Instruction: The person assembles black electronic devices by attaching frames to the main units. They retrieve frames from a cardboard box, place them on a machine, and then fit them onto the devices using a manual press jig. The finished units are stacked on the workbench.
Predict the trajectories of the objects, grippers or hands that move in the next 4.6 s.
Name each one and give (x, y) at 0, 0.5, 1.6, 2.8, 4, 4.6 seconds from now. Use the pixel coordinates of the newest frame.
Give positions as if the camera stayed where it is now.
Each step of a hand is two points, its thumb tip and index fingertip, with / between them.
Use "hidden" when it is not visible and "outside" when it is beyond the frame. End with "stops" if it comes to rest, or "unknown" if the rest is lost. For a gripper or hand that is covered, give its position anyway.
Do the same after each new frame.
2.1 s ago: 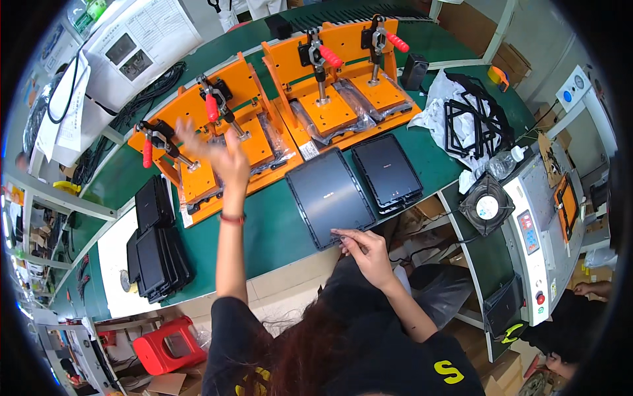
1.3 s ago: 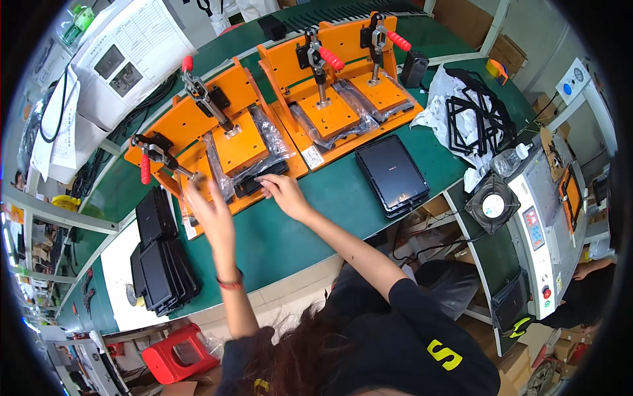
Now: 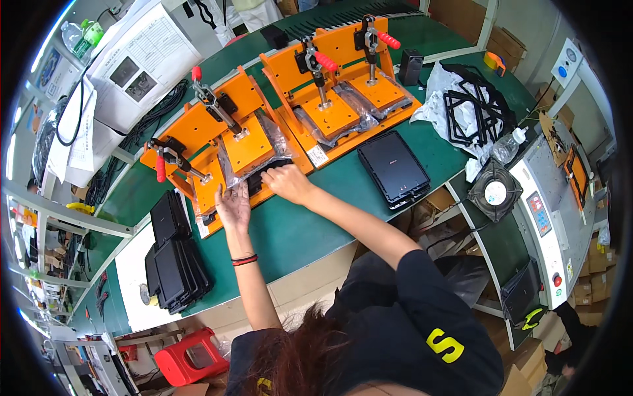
black tablet housing: (263, 176) (315, 186) (292, 196) (353, 218) (345, 222) (404, 157)
left hand: (218, 186)/(230, 177) (203, 181)/(213, 165) (207, 157)/(220, 141) (130, 79)/(140, 68) (304, 184)/(313, 187) (340, 101)/(370, 111)
right hand: (269, 181)/(271, 179) (458, 192)/(415, 154) (309, 232)/(309, 222) (384, 269)/(381, 266) (356, 259)/(361, 255) (427, 195)/(435, 167)

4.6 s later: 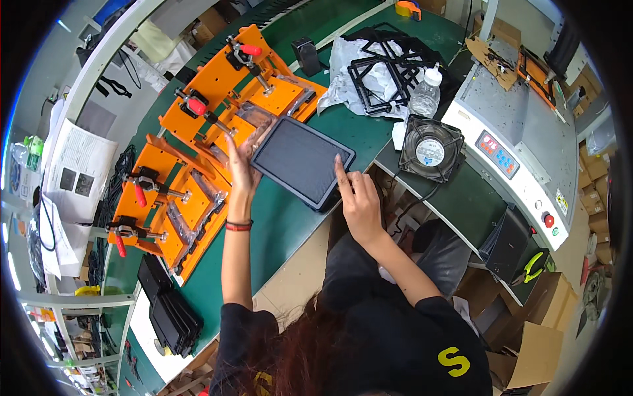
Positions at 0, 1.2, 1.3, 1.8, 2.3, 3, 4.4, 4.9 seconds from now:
left hand: (226, 133)/(267, 124) (257, 138)/(270, 132) (251, 142)/(264, 131) (274, 186)/(276, 171) (296, 185)/(291, 165) (469, 348)/(494, 346) (488, 229)/(490, 217) (492, 235)/(494, 218)
right hand: (347, 185)/(339, 157) (338, 186)/(348, 158) (350, 166)/(358, 144) (338, 150)/(325, 143) (332, 146)/(321, 135) (537, 367)/(548, 363) outside unknown

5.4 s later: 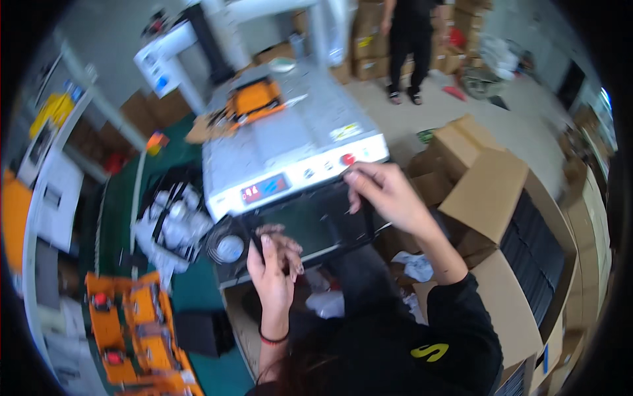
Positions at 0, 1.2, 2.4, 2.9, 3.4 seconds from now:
black plastic frame: (309, 220) (395, 184) (385, 142) (260, 123) (256, 127)
black plastic frame: (255, 99) (252, 105) (239, 107) (202, 279) (214, 274)
left hand: (261, 234)/(280, 224) (255, 112)/(233, 115) (261, 93)/(228, 105) (201, 313)/(184, 263) (214, 302)/(213, 247)
right hand: (353, 174)/(347, 185) (431, 202)/(425, 199) (409, 170)/(403, 163) (273, 143)/(271, 139) (328, 157)/(332, 139)

